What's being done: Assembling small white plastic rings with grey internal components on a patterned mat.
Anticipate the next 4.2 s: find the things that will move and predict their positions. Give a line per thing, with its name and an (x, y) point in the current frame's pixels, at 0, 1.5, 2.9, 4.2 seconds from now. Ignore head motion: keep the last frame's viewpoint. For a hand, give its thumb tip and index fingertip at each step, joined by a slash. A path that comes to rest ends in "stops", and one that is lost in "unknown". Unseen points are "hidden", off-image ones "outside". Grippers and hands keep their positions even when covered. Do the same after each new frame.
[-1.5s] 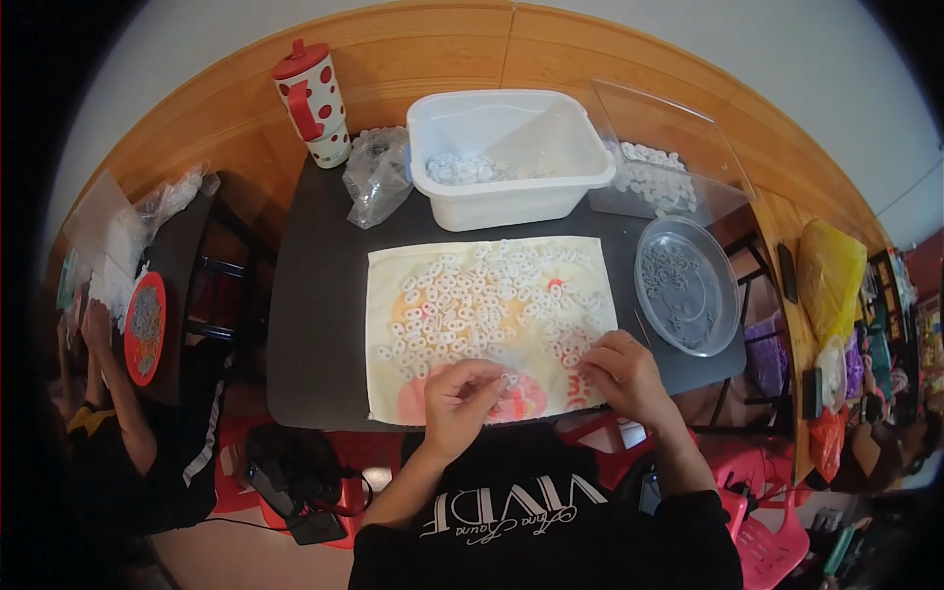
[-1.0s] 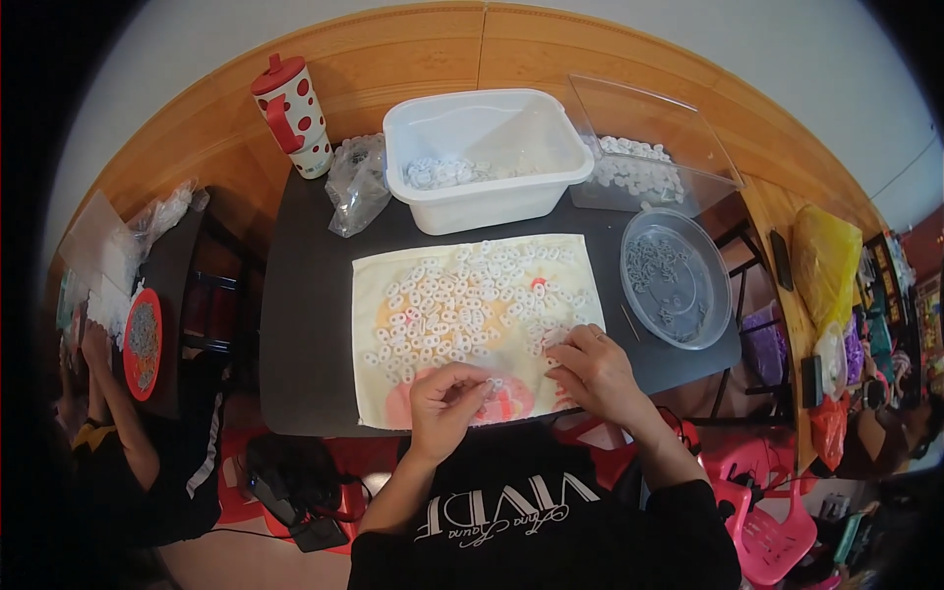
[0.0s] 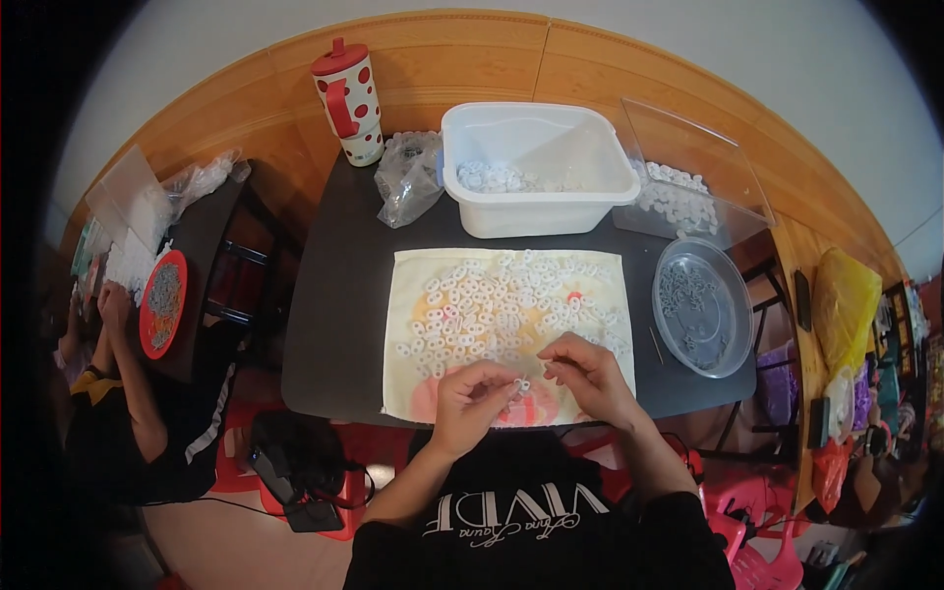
right hand: (551, 369)/(541, 360) (536, 382)/(527, 372) (532, 386)/(527, 378) (533, 408)/(527, 390)

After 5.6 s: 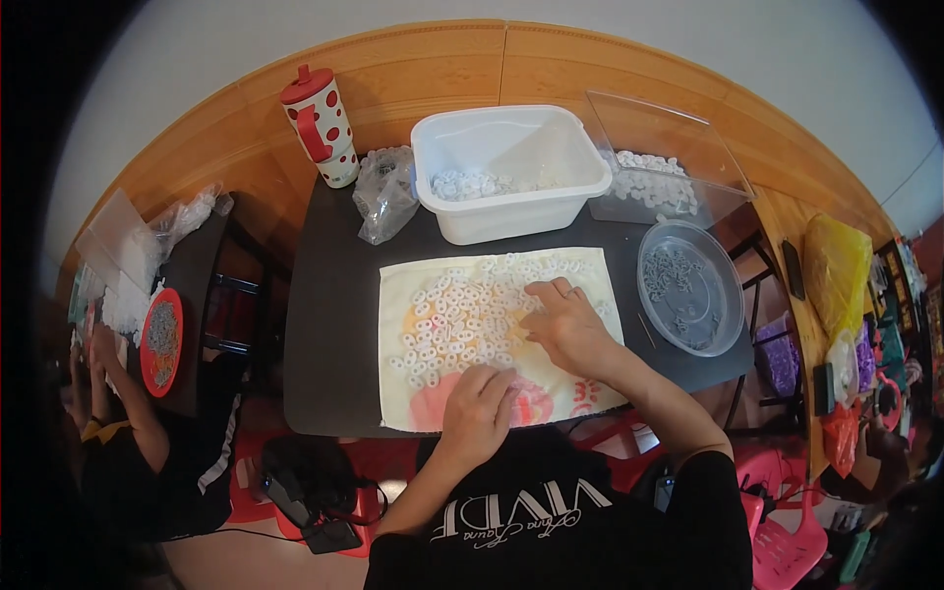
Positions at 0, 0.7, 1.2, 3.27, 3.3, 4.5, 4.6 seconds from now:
left hand: (511, 391)/(510, 373) (501, 384)/(506, 374) (505, 403)/(517, 389) (509, 396)/(507, 393) (509, 395)/(507, 393) (517, 390)/(520, 372) (515, 391)/(518, 374)
right hand: (537, 337)/(529, 327) (558, 363)/(557, 354) (685, 311)/(681, 307) (686, 336)/(678, 328) (685, 334)/(677, 326) (539, 377)/(527, 368) (534, 378)/(526, 373)

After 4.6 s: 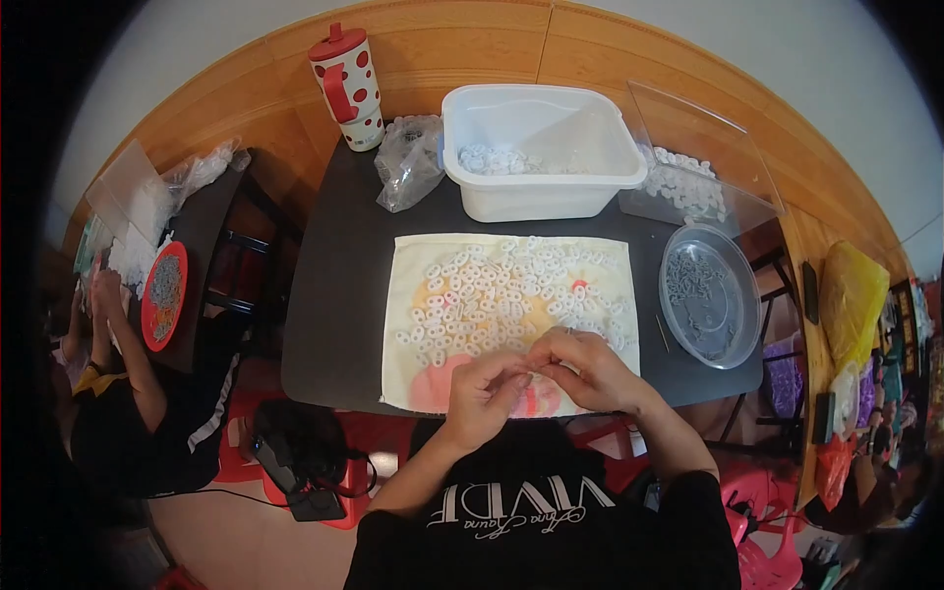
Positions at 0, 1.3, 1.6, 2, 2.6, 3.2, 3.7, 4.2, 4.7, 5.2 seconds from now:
small white plastic ring: (528, 370) (530, 369) (521, 363) (500, 352) (507, 355) (510, 357) stops
left hand: (522, 379)/(527, 362) (520, 372)/(521, 349) (511, 367)/(506, 340) (489, 360)/(477, 333) (495, 362)/(485, 336) (500, 364)/(494, 337) stops
right hand: (543, 368)/(536, 362) (542, 373)/(542, 357) (553, 333)/(547, 324) (534, 340)/(529, 329) (549, 350)/(548, 344) (566, 366)/(561, 357) (569, 368)/(554, 356) (561, 371)/(562, 362) (580, 374)/(558, 360) (581, 379)/(566, 369)

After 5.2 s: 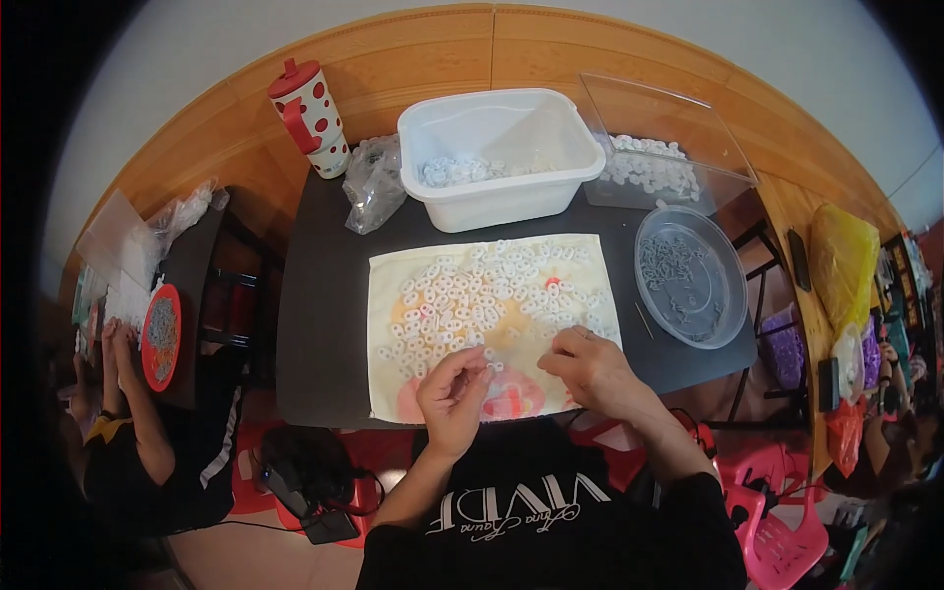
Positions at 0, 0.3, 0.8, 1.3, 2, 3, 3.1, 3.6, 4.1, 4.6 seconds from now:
small white plastic ring: (496, 366) (498, 367) (497, 367) (506, 371) (519, 375) (516, 371) stops
right hand: (566, 376)/(549, 367) (569, 373)/(548, 363) (545, 367)/(550, 360) (569, 362)/(562, 357) (531, 359)/(525, 351) (528, 377)/(522, 365) stops

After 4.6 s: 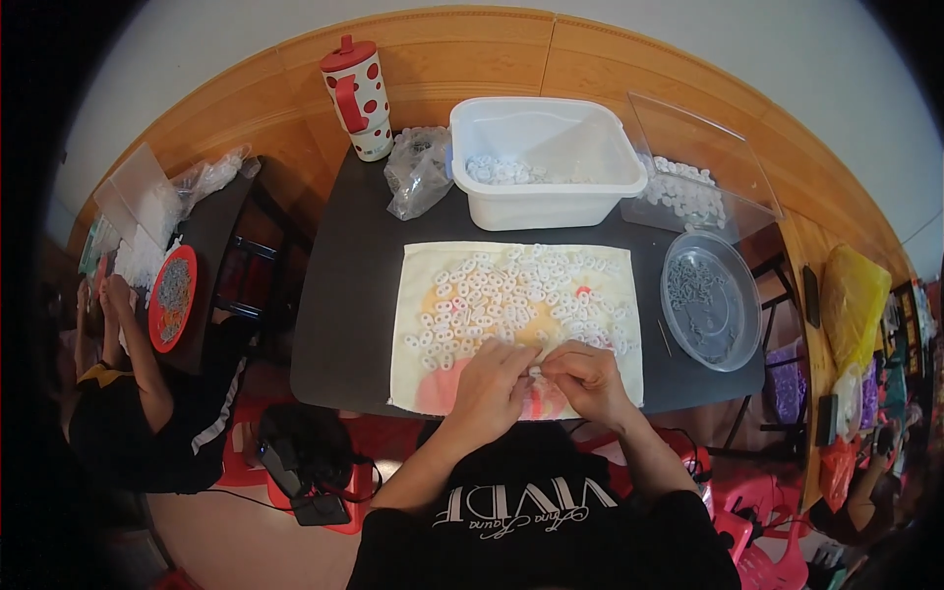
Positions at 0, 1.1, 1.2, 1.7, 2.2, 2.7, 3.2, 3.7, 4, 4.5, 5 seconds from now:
left hand: (520, 379)/(537, 352) (520, 383)/(527, 375) (521, 383)/(526, 375) (520, 383)/(529, 375) (520, 382)/(529, 369) (519, 389)/(529, 379) (510, 397)/(529, 382) (513, 396)/(528, 380) (523, 393)/(531, 371) (477, 373)/(484, 352) (415, 255)/(422, 243)
right hand: (552, 376)/(546, 370) (547, 383)/(541, 379) (547, 383)/(541, 377) (547, 384)/(542, 381) (543, 382)/(541, 374) (544, 392)/(542, 390) (546, 399)/(542, 394) (544, 402)/(543, 396) (583, 359)/(583, 353) (622, 259)/(611, 252) (621, 259)/(616, 248)

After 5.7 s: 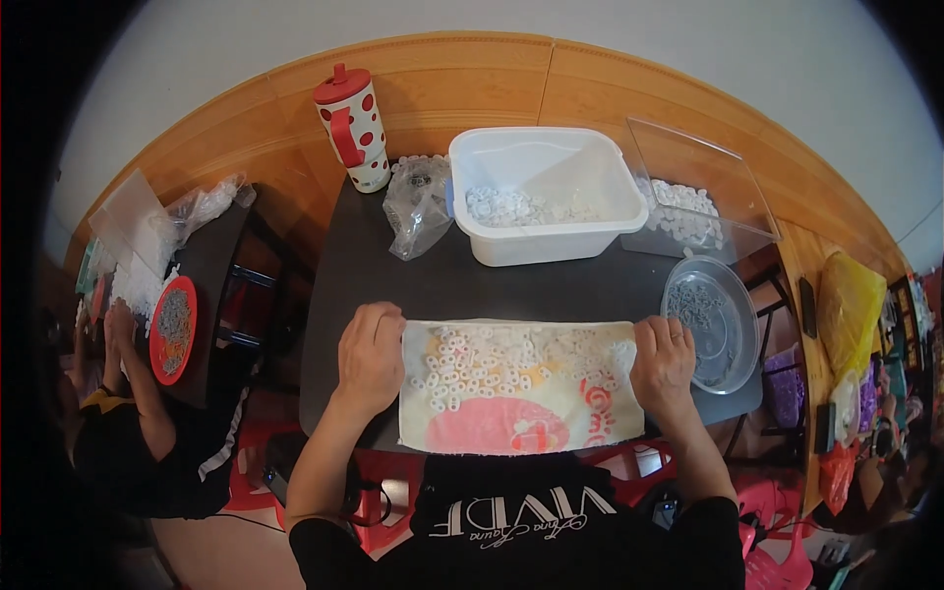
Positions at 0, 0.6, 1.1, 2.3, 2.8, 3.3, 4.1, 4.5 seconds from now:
yellow patterned cloth mat: (522, 376) (521, 364) (523, 364) (508, 360) (523, 361) stops
pile of white plastic rings: (513, 363) (515, 355) (517, 358) (517, 355) (525, 345) stops
left hand: (400, 329)/(399, 327) (395, 340)/(395, 321) (409, 380)/(410, 376) (472, 404)/(478, 386) (478, 401)/(482, 380) (481, 407)/(485, 386) (514, 407)/(520, 403) (514, 414)/(518, 408)
right hand: (644, 343)/(641, 335) (643, 354)/(633, 332) (632, 396)/(629, 380) (577, 372)/(566, 351) (602, 409)/(599, 392) (551, 403)/(552, 388) (674, 345)/(674, 336) (698, 332)/(696, 323)

